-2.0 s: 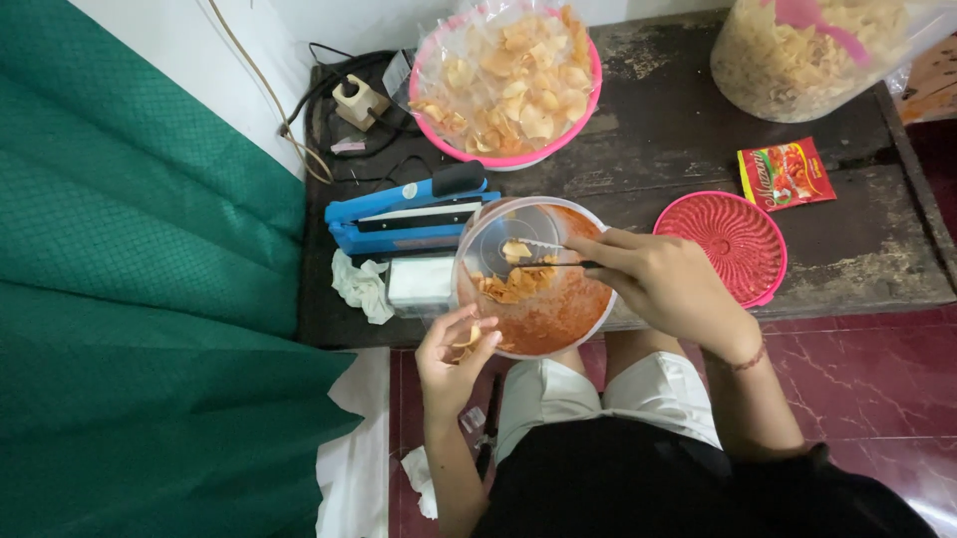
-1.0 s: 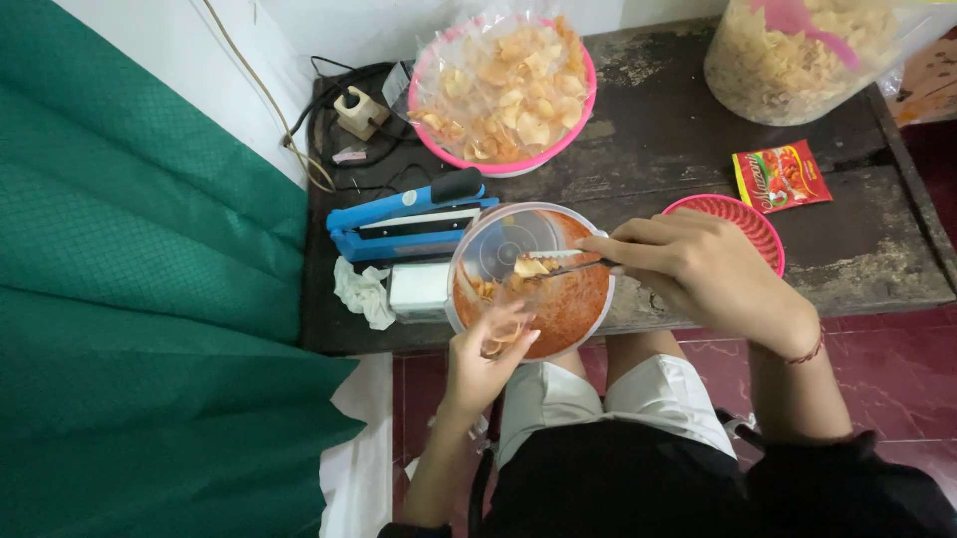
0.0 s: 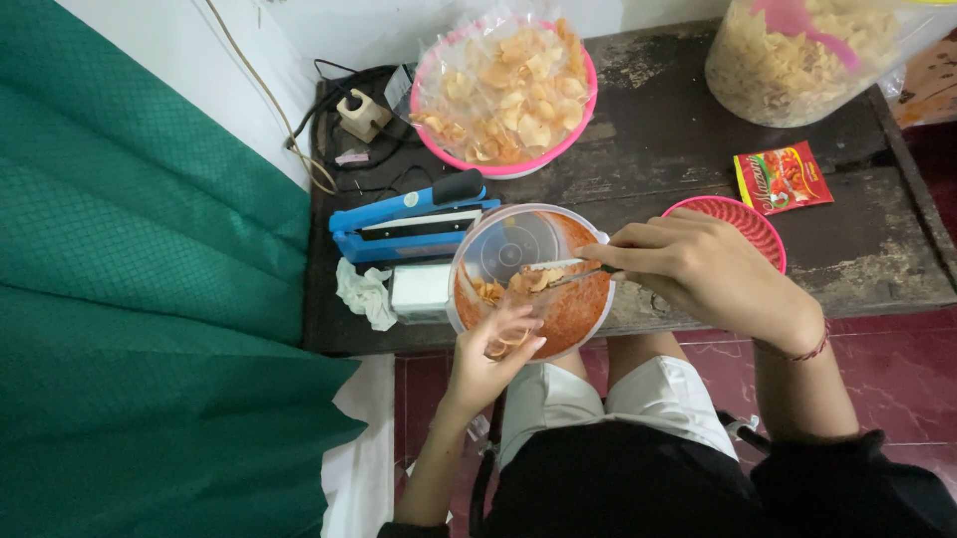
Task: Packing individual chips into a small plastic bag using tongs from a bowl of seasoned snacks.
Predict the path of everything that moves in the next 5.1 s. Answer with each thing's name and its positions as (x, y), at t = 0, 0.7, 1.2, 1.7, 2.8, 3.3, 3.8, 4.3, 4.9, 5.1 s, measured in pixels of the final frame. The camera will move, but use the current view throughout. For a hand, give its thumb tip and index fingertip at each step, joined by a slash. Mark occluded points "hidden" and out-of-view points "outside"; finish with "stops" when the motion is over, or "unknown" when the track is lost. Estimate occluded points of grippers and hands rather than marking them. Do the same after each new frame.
metal tongs with black handle: (573, 271) (568, 267) (558, 267) (547, 263) (505, 286) (512, 279) (509, 282) (510, 283) (521, 282) (522, 279)
small clear plastic bag: (508, 324) (510, 320) (506, 321) (500, 322) (455, 333) stops
seasoned chip: (541, 279) (537, 279) (519, 284) hidden hidden hidden hidden hidden hidden hidden
left hand: (539, 344)/(529, 309) (539, 338)/(531, 306) (536, 338)/(528, 313) (529, 338)/(519, 305) (490, 341)/(467, 314) stops
right hand: (637, 283)/(589, 255) (631, 256)/(568, 247) (628, 251)/(547, 239) (627, 246)/(546, 228) (528, 262)/(526, 272) (534, 263)/(533, 268) (534, 267)/(535, 276) (538, 269)/(535, 277) (543, 269)/(542, 274) (541, 269)/(544, 277)

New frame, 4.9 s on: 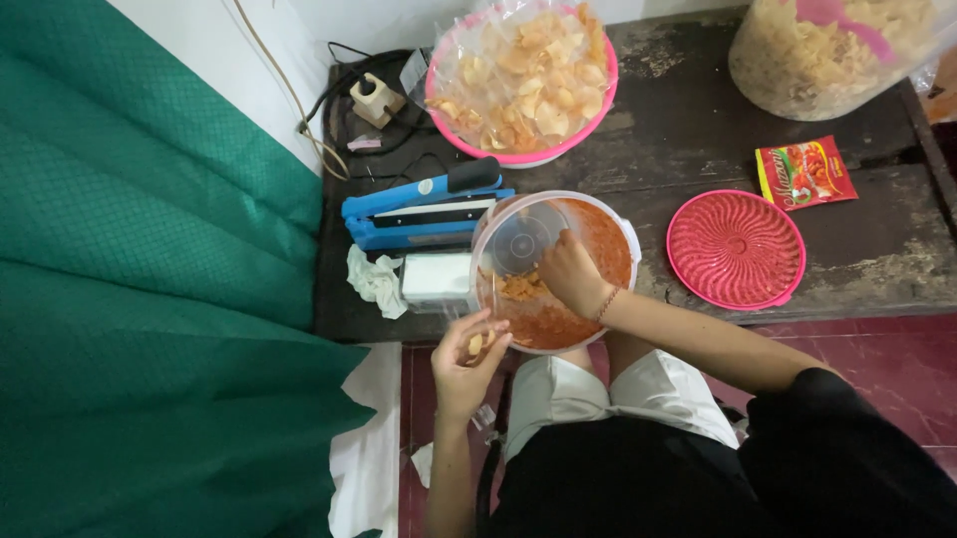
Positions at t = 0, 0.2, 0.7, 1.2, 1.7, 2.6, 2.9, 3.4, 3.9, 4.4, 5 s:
metal tongs with black handle: (535, 278) (536, 275) (538, 272) (533, 275) (546, 269) (546, 267) (548, 271) (549, 270) (549, 263) (577, 273) (581, 267)
small clear plastic bag: (474, 327) (474, 329) (474, 330) (473, 329) (475, 331) (475, 330) (475, 331) (473, 332) (477, 332) (511, 327) (513, 321)
left hand: (512, 338)/(489, 308) (511, 339)/(488, 309) (510, 340)/(488, 312) (511, 340)/(487, 309) (510, 340)/(488, 311) (513, 341)/(491, 313) (511, 342)/(489, 313) (510, 342)/(488, 313) (514, 345)/(489, 312) (551, 350)/(531, 315) (550, 342)/(531, 310)
right hand: (557, 265)/(556, 270) (556, 265)/(559, 273) (561, 270)/(559, 277) (561, 270)/(561, 276) (568, 262)/(567, 265) (573, 258)/(570, 264) (570, 267)/(575, 274) (573, 265)/(572, 269) (583, 262)/(580, 260) (617, 276)/(609, 269) (623, 273)/(613, 257)

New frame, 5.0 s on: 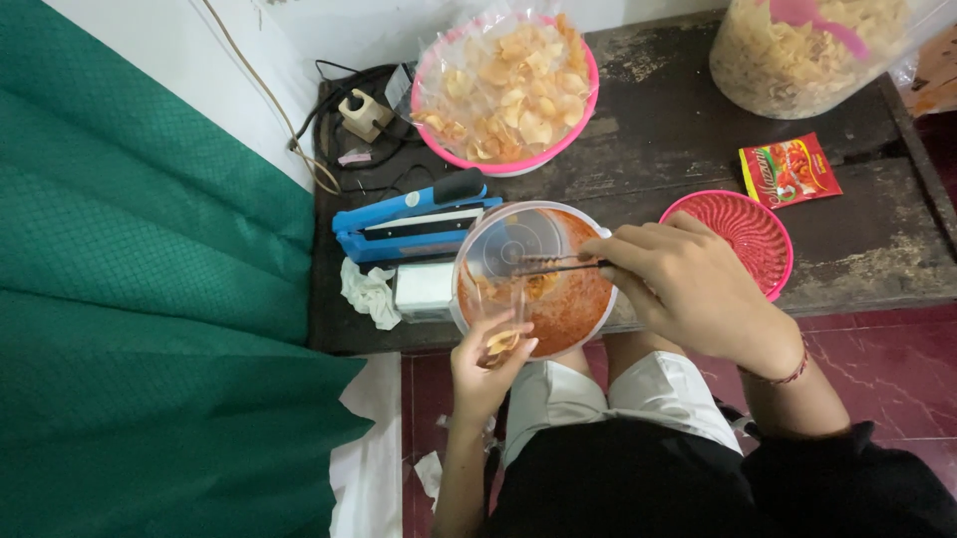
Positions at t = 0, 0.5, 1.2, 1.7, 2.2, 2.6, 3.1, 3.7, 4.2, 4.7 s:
metal tongs with black handle: (559, 266) (547, 292) (532, 288) (531, 287) (542, 281) (531, 283) (531, 283) (567, 251) (575, 281) (571, 284)
small clear plastic bag: (499, 323) (472, 329) (477, 325) (476, 323) (482, 323) (487, 321) (487, 322) (494, 324) (507, 321) (508, 321)
seasoned chip: hidden hidden hidden hidden hidden hidden hidden (522, 246) (524, 279) (519, 281)
left hand: (537, 342)/(517, 311) (510, 342)/(482, 312) (512, 341)/(489, 310) (511, 340)/(485, 309) (518, 339)/(493, 308) (518, 336)/(495, 306) (518, 338)/(496, 306) (531, 342)/(504, 311) (532, 324)/(514, 299) (533, 323)/(519, 300)
right hand: (599, 271)/(590, 256) (572, 290)/(569, 284) (554, 279)/(555, 285) (559, 281)/(560, 288) (572, 279)/(569, 284) (553, 279)/(555, 284) (553, 275)/(552, 282) (597, 264)/(581, 245) (605, 292)/(569, 272) (606, 299)/(574, 287)

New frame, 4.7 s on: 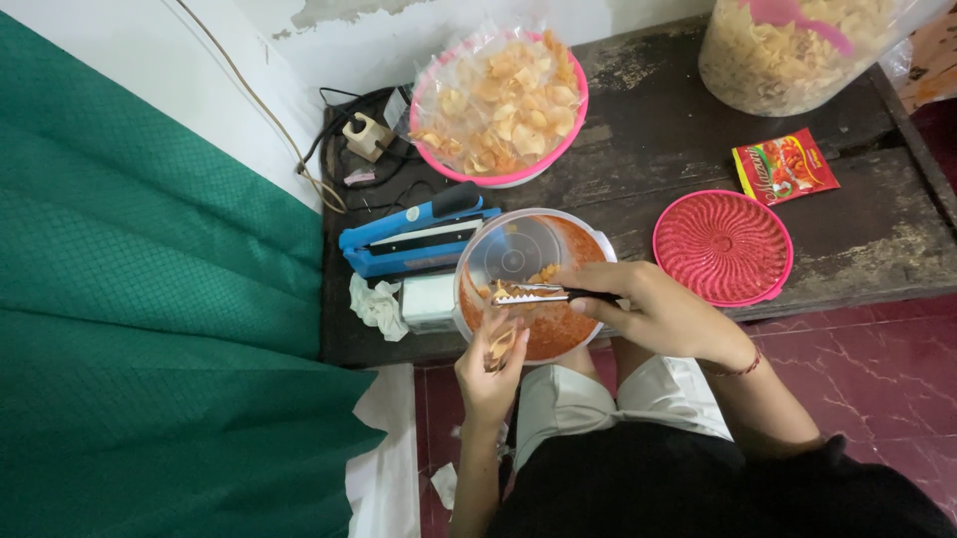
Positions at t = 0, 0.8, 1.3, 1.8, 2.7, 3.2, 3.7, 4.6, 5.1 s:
metal tongs with black handle: (550, 294) (556, 283) (532, 303) (525, 299) (519, 307) (520, 310) (516, 300) (580, 289) (564, 263)
small clear plastic bag: (498, 332) (492, 335) (474, 339) (474, 335) (471, 338) (476, 336) (475, 334) (518, 339) (483, 339)
left hand: (523, 333)/(507, 311) (518, 333)/(499, 310) (506, 341)/(480, 317) (505, 340)/(479, 317) (500, 343)/(475, 319) (505, 339)/(476, 315) (504, 339)/(478, 315) (550, 358)/(527, 318) (517, 346)/(486, 318)
right hand: (584, 308)/(554, 296) (577, 297)/(554, 277) (552, 306)/(557, 300) (544, 287)/(543, 294) (539, 301)/(540, 302) (540, 305)/(545, 306) (541, 289)/(541, 296) (605, 307)/(581, 285) (587, 286)/(575, 267)

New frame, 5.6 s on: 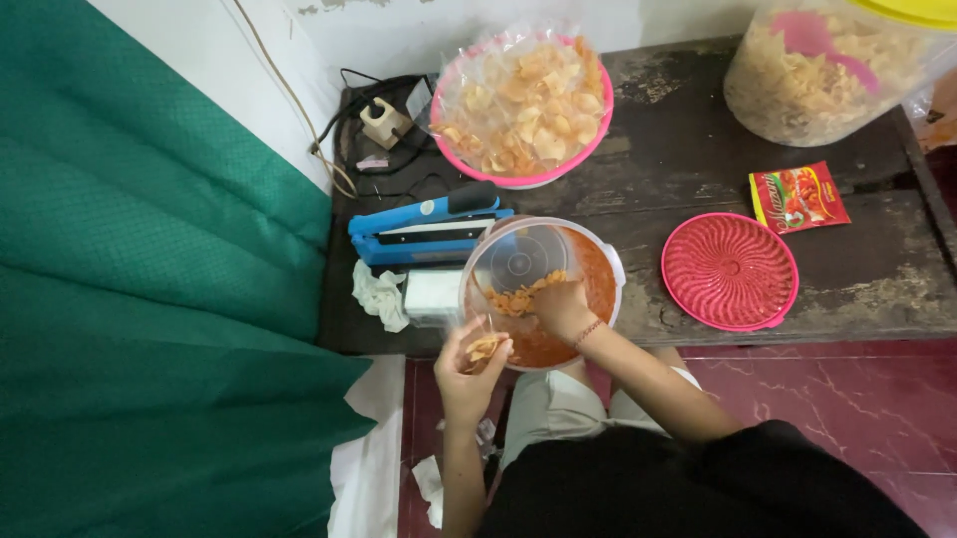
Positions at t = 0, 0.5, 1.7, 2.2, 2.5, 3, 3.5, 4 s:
metal tongs with black handle: (531, 306) (532, 300) (536, 290) (571, 292) (580, 299) (581, 303) (549, 301) (545, 289)
small clear plastic bag: (480, 336) (476, 335) (479, 336) (507, 339) (515, 341) (515, 341) (481, 337) (482, 337)
seasoned chip: hidden hidden (506, 285) (524, 286) (524, 295) hidden hidden hidden
left hand: (510, 346)/(480, 313) (506, 342)/(480, 312) (508, 342)/(483, 311) (542, 350)/(518, 318) (549, 350)/(526, 318) (549, 348)/(529, 318) (512, 346)/(486, 319) (515, 348)/(491, 320)
right hand: (545, 305)/(550, 306) (555, 293)/(554, 297) (556, 297)/(558, 296) (609, 303)/(600, 291) (611, 310)/(602, 296) (609, 317)/(602, 304) (579, 301)/(577, 296) (563, 285)/(562, 294)

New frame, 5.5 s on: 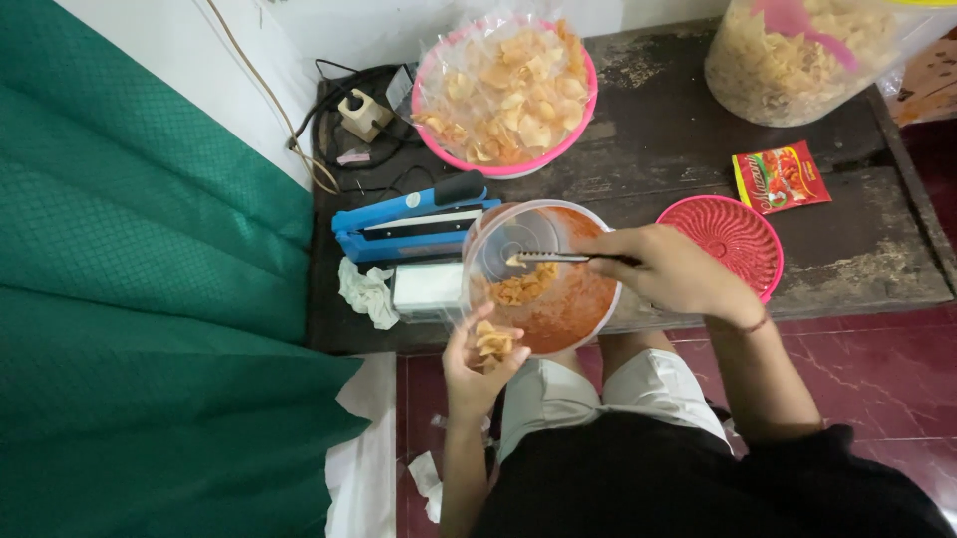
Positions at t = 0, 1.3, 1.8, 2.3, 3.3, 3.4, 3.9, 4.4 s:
metal tongs with black handle: (571, 259) (548, 268) hidden hidden hidden hidden (528, 285) (575, 265)
left hand: (528, 352)/(487, 302) (470, 352)/(466, 311) (482, 335)/(478, 306) (486, 331)/(482, 305) (489, 335)/(482, 308) (489, 334)/(482, 308) (490, 335)/(483, 307) (511, 334)/(499, 301)
right hand: (597, 268)/(579, 258) (547, 281)/(563, 272) (545, 270)/(549, 264) (543, 277)/(553, 271) (549, 276)/(553, 277) (543, 273)/(548, 278) (547, 280)/(555, 286) (589, 276)/(590, 269)

